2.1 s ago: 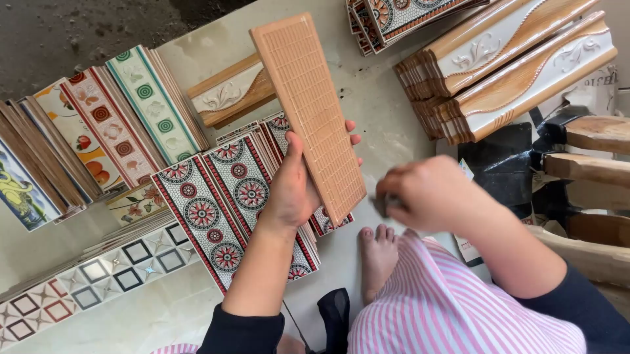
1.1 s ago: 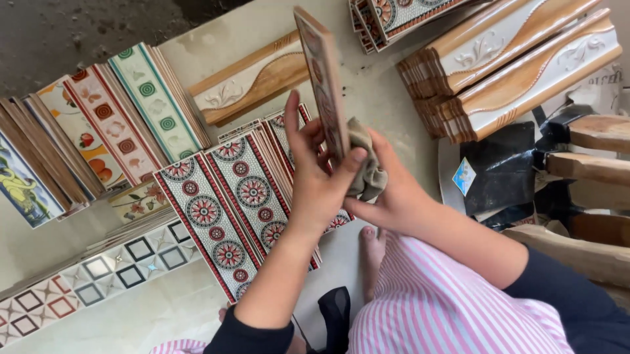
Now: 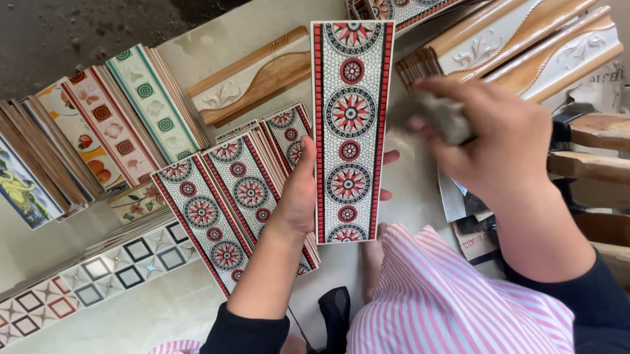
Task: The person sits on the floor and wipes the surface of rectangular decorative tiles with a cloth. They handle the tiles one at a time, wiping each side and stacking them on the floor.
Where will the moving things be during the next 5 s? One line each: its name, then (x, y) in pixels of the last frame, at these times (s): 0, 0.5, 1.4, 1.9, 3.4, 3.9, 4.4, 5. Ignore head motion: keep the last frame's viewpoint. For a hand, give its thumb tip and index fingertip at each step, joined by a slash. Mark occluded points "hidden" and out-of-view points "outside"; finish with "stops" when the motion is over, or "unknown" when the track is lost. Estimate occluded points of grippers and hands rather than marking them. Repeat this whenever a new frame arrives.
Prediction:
red medallion mosaic tile: (349, 133) (338, 142) (353, 115) (375, 120) (344, 143) (341, 150) (318, 138) (353, 162)
gray-green cloth: (433, 116) (340, 114) (366, 135) (437, 114) (351, 113) (341, 131) (331, 193) (404, 92)
left hand: (305, 140)/(375, 131) (299, 144)/(348, 137) (359, 176)/(330, 114) (381, 188)/(349, 123) (293, 141)/(326, 131) (299, 134)/(325, 105) (288, 138)/(302, 122) (321, 152)/(338, 127)
right hand: (424, 120)/(419, 87) (332, 157)/(319, 121) (357, 147)/(342, 128) (428, 118)/(424, 89) (336, 155)/(337, 98) (332, 161)/(319, 122) (342, 236)/(316, 197) (407, 74)/(401, 69)

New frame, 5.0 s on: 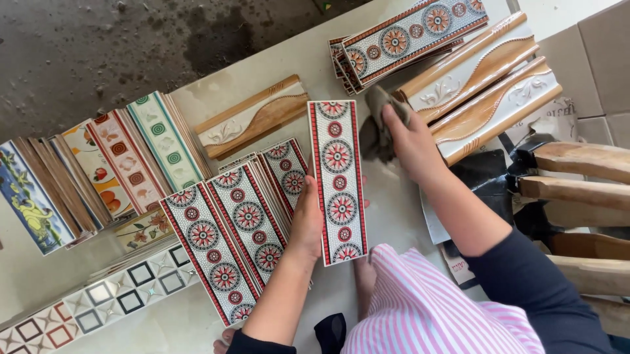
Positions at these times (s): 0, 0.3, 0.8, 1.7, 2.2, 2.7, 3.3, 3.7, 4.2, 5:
red medallion mosaic tile: (339, 182) (344, 186) (305, 184) (305, 201) stops
gray-green cloth: (381, 123) (364, 171) (340, 179) (359, 177) (381, 143) (361, 190) (333, 195) (347, 175) (357, 178) (286, 186)
left hand: (311, 174)/(325, 153) (321, 178)/(319, 156) (361, 195)/(327, 158) (361, 199)/(339, 146) (302, 161)/(305, 150) (334, 190)/(336, 171) (339, 199)/(332, 174) (336, 179)/(334, 164) (379, 238)/(333, 130) (260, 152)/(265, 154)
right hand: (381, 108)/(378, 105) (332, 183)/(342, 165) (326, 196)/(328, 182) (366, 155)/(373, 192) (424, 149)/(421, 100) (375, 167)/(353, 172) (354, 209)/(333, 169) (374, 173)/(361, 168) (364, 184)/(363, 175) (287, 195)/(251, 222)

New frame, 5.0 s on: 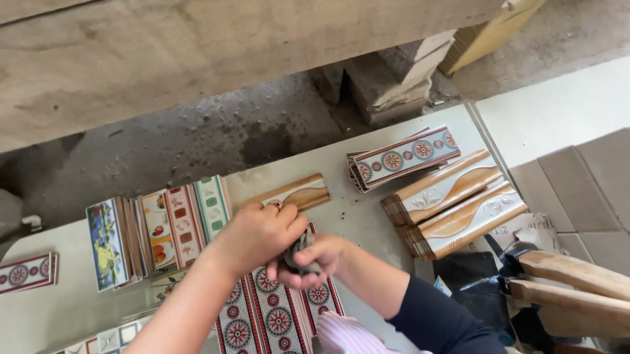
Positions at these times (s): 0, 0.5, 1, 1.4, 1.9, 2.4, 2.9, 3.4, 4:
gray-green cloth: (300, 254) (295, 201) (262, 139) (260, 119) (260, 119) (287, 127) (352, 161) (323, 196) (306, 184)
left hand: (286, 229)/(289, 230) (273, 170)/(280, 171) (249, 137)/(250, 149) (253, 128)/(252, 133) (253, 132)/(253, 134) (271, 150)/(265, 127) (275, 191)/(272, 164) (251, 213)/(255, 200) (264, 220)/(261, 189)
right hand: (300, 260)/(272, 277) (275, 206)/(277, 208) (264, 138)/(275, 143) (281, 116)/(279, 127) (286, 118)/(278, 120) (299, 129)/(289, 113) (349, 157)/(350, 131) (310, 191)/(324, 181) (300, 192)/(313, 181)

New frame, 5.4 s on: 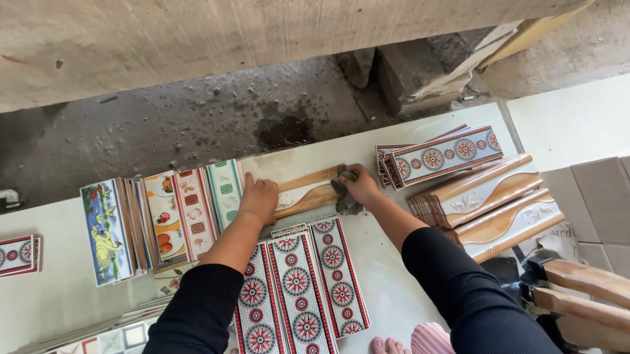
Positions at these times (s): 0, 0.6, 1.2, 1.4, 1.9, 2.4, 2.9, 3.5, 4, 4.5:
gray-green cloth: (345, 191) (345, 195) (403, 190) (426, 198) (442, 178) (450, 215) (470, 321) (453, 353) outside outside
orange medallion mosaic tile: (449, 154) (449, 154) (449, 154) (449, 154) (449, 154) (456, 152) (453, 267) outside outside (334, 353)
tan and white wave tile stack: (307, 194) (301, 201) (303, 205) (300, 206) (314, 216) (290, 260) stops
left hand: (271, 218)/(270, 188) (258, 207)/(263, 198) (272, 200)/(268, 173) (268, 202)/(264, 176) (320, 224)/(322, 200) (344, 247)/(351, 224) (330, 348)/(345, 285) (319, 322)/(382, 330) (331, 346)/(406, 353) (293, 351)/(373, 334)
right hand: (342, 177)/(347, 170) (338, 183)/(344, 178) (379, 176)/(383, 166) (415, 196)/(413, 150) (411, 170)/(398, 143) (433, 177)/(417, 145) (434, 319)/(491, 247) outside outside/(492, 312) outside

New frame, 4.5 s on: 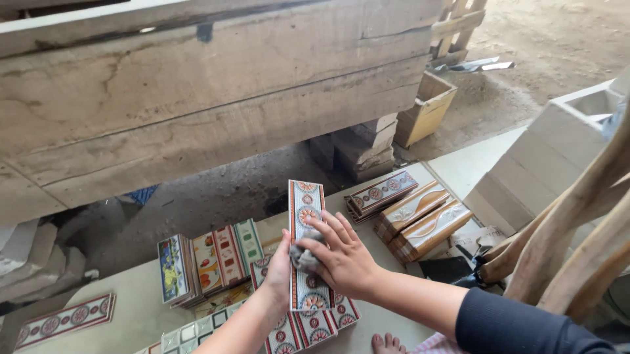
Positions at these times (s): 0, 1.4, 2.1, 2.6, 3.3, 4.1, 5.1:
gray-green cloth: (308, 252) (369, 186) (344, 229) (302, 264) (304, 259) (295, 304) (313, 286)
orange medallion mosaic tile: (309, 246) (351, 264) (337, 252) (318, 241) (314, 243) (311, 259) (310, 249)
left hand: (286, 228)/(325, 230) (334, 238)/(372, 246) (318, 232)/(353, 241) (294, 228)/(332, 227) (290, 228)/(334, 237) (289, 238)/(328, 244) (310, 239)/(304, 217)
right hand: (308, 264)/(298, 242) (367, 206)/(371, 178) (338, 250)/(332, 231) (308, 296)/(291, 259) (316, 281)/(298, 276) (319, 317)/(292, 325) (315, 288)/(312, 278)

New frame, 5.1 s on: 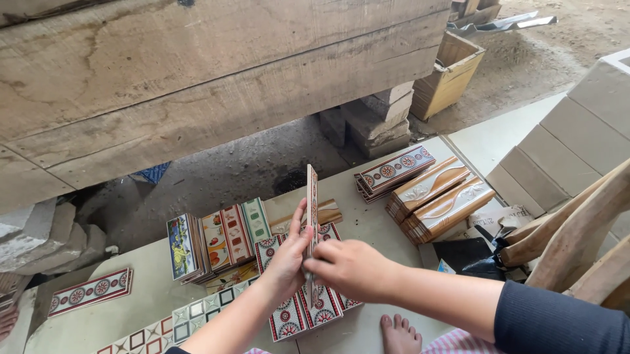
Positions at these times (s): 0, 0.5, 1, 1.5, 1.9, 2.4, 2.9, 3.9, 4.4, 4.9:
gray-green cloth: (313, 274) (338, 256) (335, 241) (370, 208) (362, 204) (360, 222) (338, 244) (316, 259) (303, 298) (336, 237)
orange medallion mosaic tile: (312, 234) (306, 237) (322, 250) (333, 265) (326, 266) (320, 259) (315, 255) (307, 245) (298, 245) (300, 248)
left hand: (310, 224)/(306, 200) (316, 234)/(292, 211) (332, 265)/(337, 231) (337, 297)/(333, 243) (333, 264)/(345, 239) (304, 229)/(342, 244) (296, 224)/(326, 234) (276, 226)/(306, 226) (273, 228)/(302, 229) (271, 238)/(290, 234)
right hand: (315, 276)/(312, 266) (331, 239)/(324, 232) (334, 238)/(337, 227) (372, 194)/(379, 196) (369, 200)/(368, 199) (369, 196)/(365, 192) (333, 245)/(335, 229) (314, 263)/(305, 248) (302, 304)/(297, 303) (321, 225)/(323, 219)

